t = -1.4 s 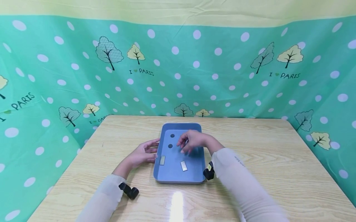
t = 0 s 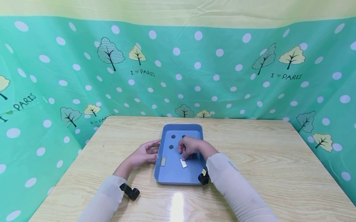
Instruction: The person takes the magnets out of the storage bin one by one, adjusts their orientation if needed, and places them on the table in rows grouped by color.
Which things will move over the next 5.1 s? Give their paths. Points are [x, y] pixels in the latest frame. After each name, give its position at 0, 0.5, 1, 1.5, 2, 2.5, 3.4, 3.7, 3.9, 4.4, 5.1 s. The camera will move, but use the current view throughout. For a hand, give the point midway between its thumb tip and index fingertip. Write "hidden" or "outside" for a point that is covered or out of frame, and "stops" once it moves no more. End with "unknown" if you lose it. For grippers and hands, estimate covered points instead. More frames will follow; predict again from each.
rectangular silver magnet: [184, 163] [183, 158] [183, 158] [183, 158] [183, 156] [182, 152] [189, 150] [196, 147] [202, 144] [214, 140] [222, 138]
right hand: [180, 158] [179, 157] [181, 160] [182, 159] [180, 156] [180, 151] [188, 148] [195, 145] [201, 142] [213, 138] [222, 136]

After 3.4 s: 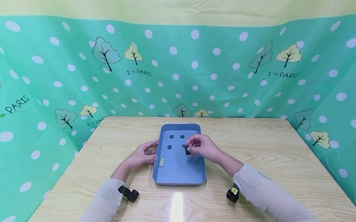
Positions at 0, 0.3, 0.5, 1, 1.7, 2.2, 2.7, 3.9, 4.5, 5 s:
rectangular silver magnet: [187, 150] [194, 147] [200, 144] [212, 140] [220, 138] [222, 139] stops
right hand: [186, 148] [193, 145] [199, 141] [211, 137] [220, 136] [221, 137] [221, 139] [222, 137] [217, 132] [210, 132]

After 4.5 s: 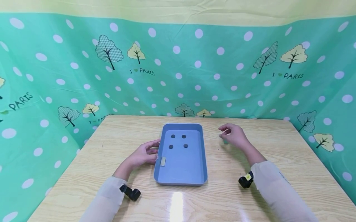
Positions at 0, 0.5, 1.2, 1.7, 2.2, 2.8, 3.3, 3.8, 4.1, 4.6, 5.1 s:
right hand: [219, 133] [212, 132] [201, 135] [190, 136] [181, 138] [172, 146] [166, 151] [162, 159] [161, 159] [161, 160] [165, 160]

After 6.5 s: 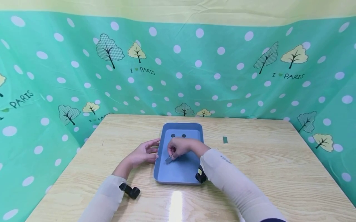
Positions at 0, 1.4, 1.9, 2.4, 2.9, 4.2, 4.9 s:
rectangular silver magnet: [169, 160] [180, 150] [188, 149] [198, 146] [207, 146] [225, 146] [235, 144]
right hand: [170, 159] [180, 151] [187, 149] [197, 145] [204, 146] [224, 145] [235, 143]

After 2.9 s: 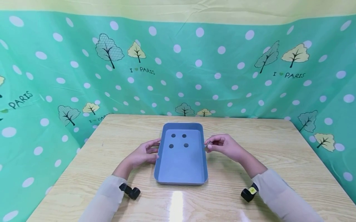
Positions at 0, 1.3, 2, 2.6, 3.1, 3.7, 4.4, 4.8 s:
rectangular silver magnet: [208, 146] [226, 146] [236, 144] [242, 141] stops
right hand: [205, 147] [225, 145] [235, 143] [241, 140] [243, 138] [243, 140] stops

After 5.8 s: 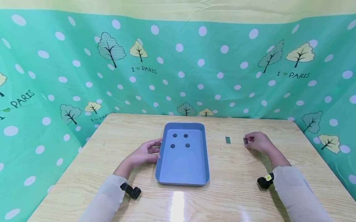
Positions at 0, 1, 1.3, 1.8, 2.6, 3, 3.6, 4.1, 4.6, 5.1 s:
right hand: [245, 142] [239, 139] [235, 137] [226, 136] [211, 132] [206, 131] [197, 129] [192, 128] [188, 129] [184, 138]

